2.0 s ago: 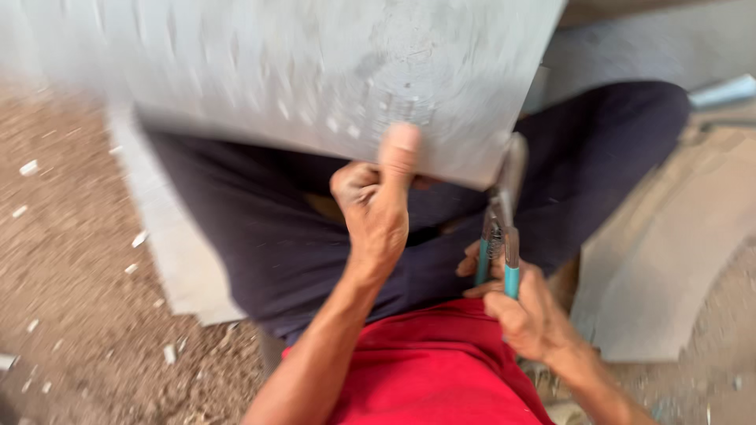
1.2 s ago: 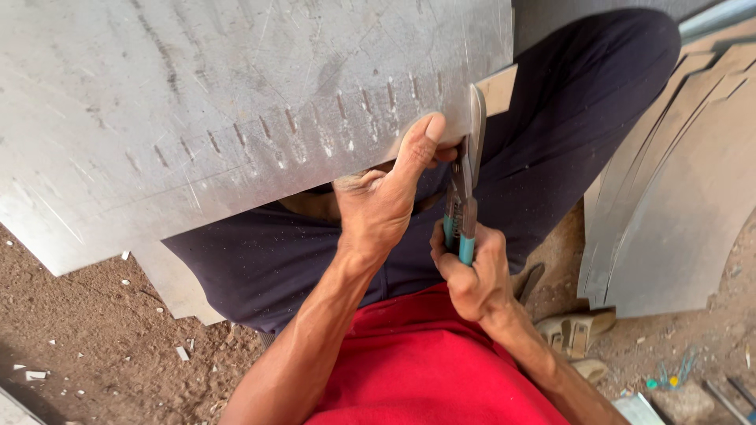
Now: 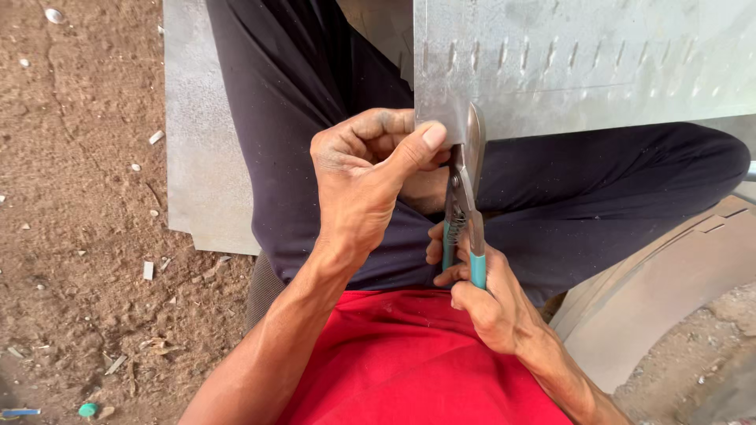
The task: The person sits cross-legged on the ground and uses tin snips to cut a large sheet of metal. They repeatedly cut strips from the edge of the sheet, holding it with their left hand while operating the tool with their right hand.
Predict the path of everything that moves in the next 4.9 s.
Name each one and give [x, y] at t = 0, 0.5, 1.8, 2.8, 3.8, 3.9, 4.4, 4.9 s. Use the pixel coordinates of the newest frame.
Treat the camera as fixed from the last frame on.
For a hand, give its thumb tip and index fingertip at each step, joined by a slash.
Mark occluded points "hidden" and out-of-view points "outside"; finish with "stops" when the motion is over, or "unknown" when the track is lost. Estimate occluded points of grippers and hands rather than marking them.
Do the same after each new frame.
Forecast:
tin snips with teal handles: [467, 201] [467, 203] [549, 211] [468, 206] [485, 214] [534, 225] [539, 206] [524, 212]
metal sheet with rows of marks: [585, 61] [591, 77] [475, 59] [570, 40] [534, 42] [441, 10] [420, 59] [431, 49]
left hand: [432, 130]/[428, 123] [455, 30]/[435, 74] [624, 131]/[590, 118] [400, 104]/[402, 82] [410, 33]/[431, 63] [483, 87]/[457, 147] [547, 146]/[546, 133] [534, 135]/[517, 143]
right hand: [460, 291]/[433, 231] [464, 275]/[457, 277] [530, 261]/[526, 244] [475, 294]/[443, 255] [502, 295]/[466, 259] [513, 292]/[495, 242] [511, 279]/[495, 227] [532, 268]/[531, 266]

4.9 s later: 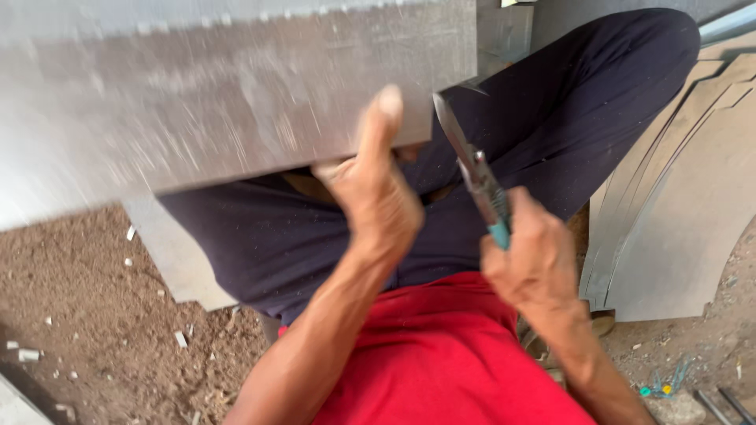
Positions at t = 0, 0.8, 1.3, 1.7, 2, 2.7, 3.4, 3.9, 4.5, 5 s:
tin snips with teal handles: [476, 175] [386, 196] [378, 175] [401, 182] [480, 186] [465, 155] [462, 157] [426, 227] [434, 171] [463, 163]
metal sheet with rows of marks: [230, 89] [408, 3] [401, 12] [415, 24] [239, 57] [247, 96] [181, 45] [515, 66] [683, 160] [683, 160]
left hand: [385, 116]/[389, 124] [266, 151]/[276, 140] [262, 156]/[272, 158] [212, 42]/[250, 63] [415, 93]/[425, 96] [433, 104]/[431, 89] [404, 117]/[384, 89] [521, 196]/[494, 152] [512, 68]/[563, 45] [190, 73]/[51, 31]
right hand: [503, 231]/[504, 228] [410, 287]/[380, 244] [403, 252]/[395, 241] [431, 253]/[416, 240] [463, 267]/[440, 220] [456, 238]/[440, 214] [470, 228]/[466, 222] [414, 226]/[406, 227] [420, 236]/[405, 229] [465, 235]/[455, 223]

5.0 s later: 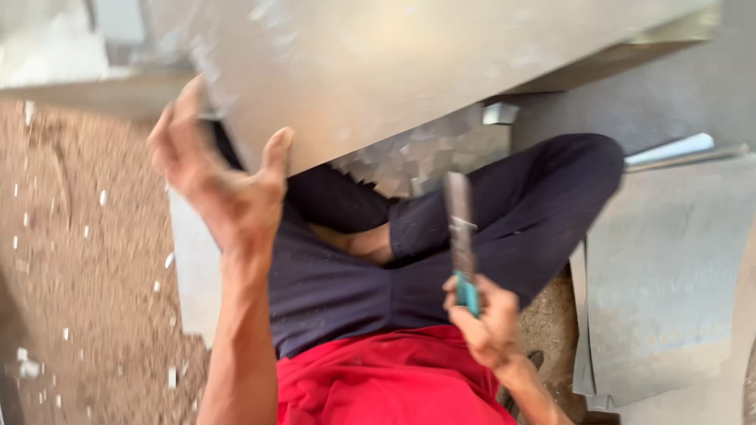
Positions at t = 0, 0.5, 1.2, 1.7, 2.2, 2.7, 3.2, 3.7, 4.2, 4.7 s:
tin snips with teal handles: [462, 242] [391, 233] [395, 213] [473, 231] [484, 224] [488, 219] [465, 234] [411, 236] [395, 218] [441, 243]
scratched metal sheet with pale blotch: [413, 59] [251, 103] [224, 90] [276, 89] [378, 89] [392, 81] [298, 118] [327, 105] [303, 103] [342, 78]
left hand: [276, 140]/[205, 102] [295, 177]/[303, 171] [301, 170]/[307, 169] [378, 151]/[381, 156] [464, 159]/[467, 155] [462, 153]/[461, 147] [309, 184]/[322, 161] [331, 183]/[337, 173] [327, 187]/[332, 181] [331, 111]/[351, 145]
right hand: [459, 305]/[451, 294] [408, 306]/[383, 271] [406, 273]/[396, 269] [462, 293]/[440, 257] [463, 293]/[450, 252] [468, 268]/[466, 271] [472, 293]/[470, 295] [422, 309]/[400, 273] [407, 285]/[395, 270] [457, 303]/[431, 284]

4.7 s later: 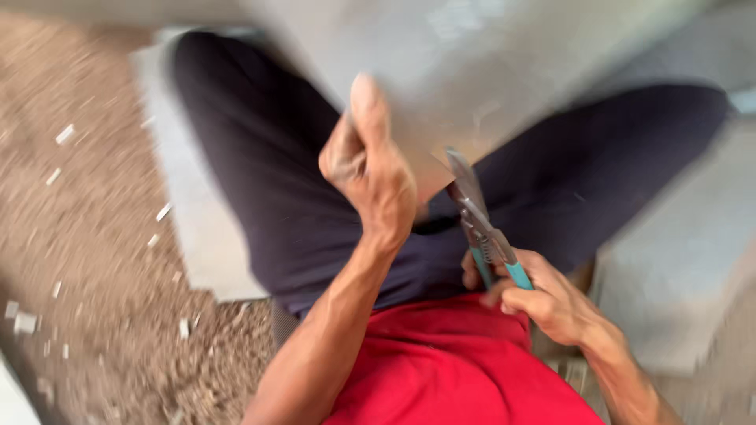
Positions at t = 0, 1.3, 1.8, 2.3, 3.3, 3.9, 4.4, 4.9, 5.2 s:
tin snips with teal handles: [478, 222] [524, 209] [498, 204] [417, 191] [525, 201] [517, 189] [527, 208] [481, 200] [442, 185]
scratched metal sheet with pale blotch: [461, 65] [276, 72] [412, 42] [485, 36] [295, 66] [331, 88] [295, 83] [504, 41] [518, 42]
left hand: [361, 67]/[386, 115] [534, 113]/[515, 103] [236, 139]/[241, 128] [340, 144]/[341, 129] [472, 118]/[472, 109] [513, 127]/[512, 120] [521, 120]/[507, 118] [307, 141]/[318, 124] [370, 133]/[375, 122]
right hand: [499, 292]/[466, 267] [516, 257]/[507, 250] [496, 266]/[486, 261] [431, 275]/[401, 225] [502, 275]/[477, 226] [506, 265]/[487, 235] [524, 259]/[515, 252] [486, 272]/[470, 257] [455, 270]/[424, 231]

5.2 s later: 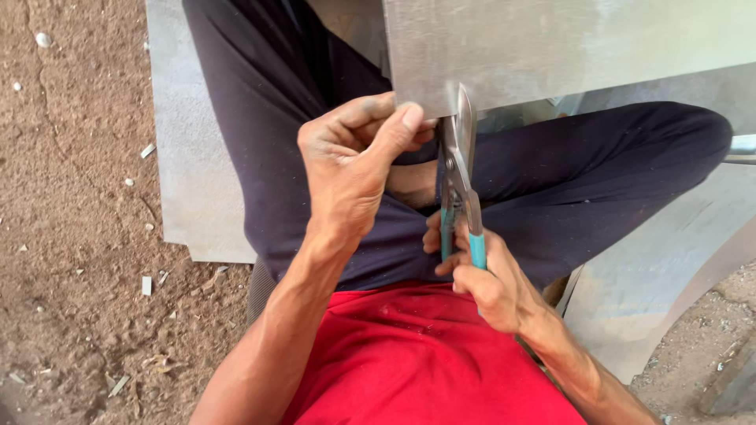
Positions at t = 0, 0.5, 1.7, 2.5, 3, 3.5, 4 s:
tin snips with teal handles: [459, 183] [459, 172] [539, 183] [526, 204] [489, 197] [538, 190] [528, 175]
scratched metal sheet with pale blotch: [567, 47] [567, 49] [333, 54] outside [642, 194] [674, 237] [674, 237]
left hand: [406, 112]/[410, 102] [406, 118]/[411, 113] [547, 126]/[543, 111] [544, 100]/[525, 79] [642, 293]/[619, 267] outside [377, 20]/[347, 8]
right hand: [462, 273]/[432, 229] [462, 252]/[449, 245] [512, 257]/[497, 217] [508, 266]/[495, 259] [455, 243]/[447, 234] [502, 244]/[488, 228] [502, 238]/[488, 230]

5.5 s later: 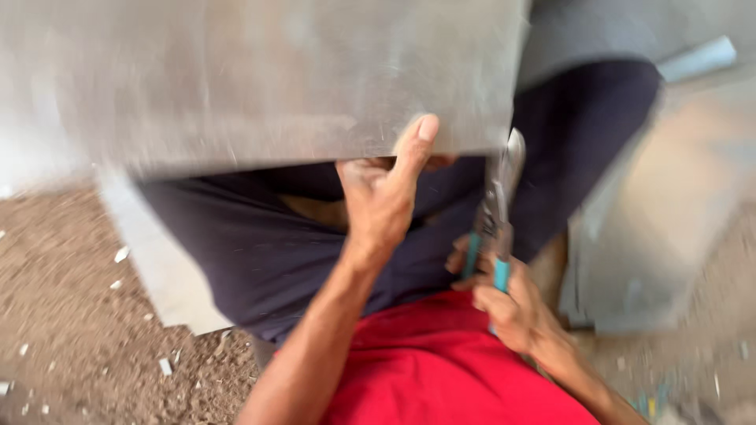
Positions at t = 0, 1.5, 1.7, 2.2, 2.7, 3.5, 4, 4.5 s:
tin snips with teal handles: [496, 215] [501, 223] [507, 215] [400, 199] [411, 196] [521, 200] [523, 195] [492, 211]
scratched plain metal sheet: [272, 77] [306, 100] [437, 72] [428, 72] [431, 83] [341, 91] [360, 91] [291, 89]
left hand: [415, 134]/[422, 142] [157, 136]/[184, 149] [249, 164]/[262, 158] [319, 160]/[326, 151] [320, 144]/[327, 151] [520, 126]/[517, 119] [524, 127]/[518, 119] [338, 149]/[331, 128]
right hand: [483, 292]/[456, 250] [494, 277]/[485, 273] [490, 279]/[476, 270] [415, 282]/[388, 235] [422, 265]/[419, 264] [495, 273]/[477, 227] [511, 250]/[499, 245] [501, 265]/[495, 260]

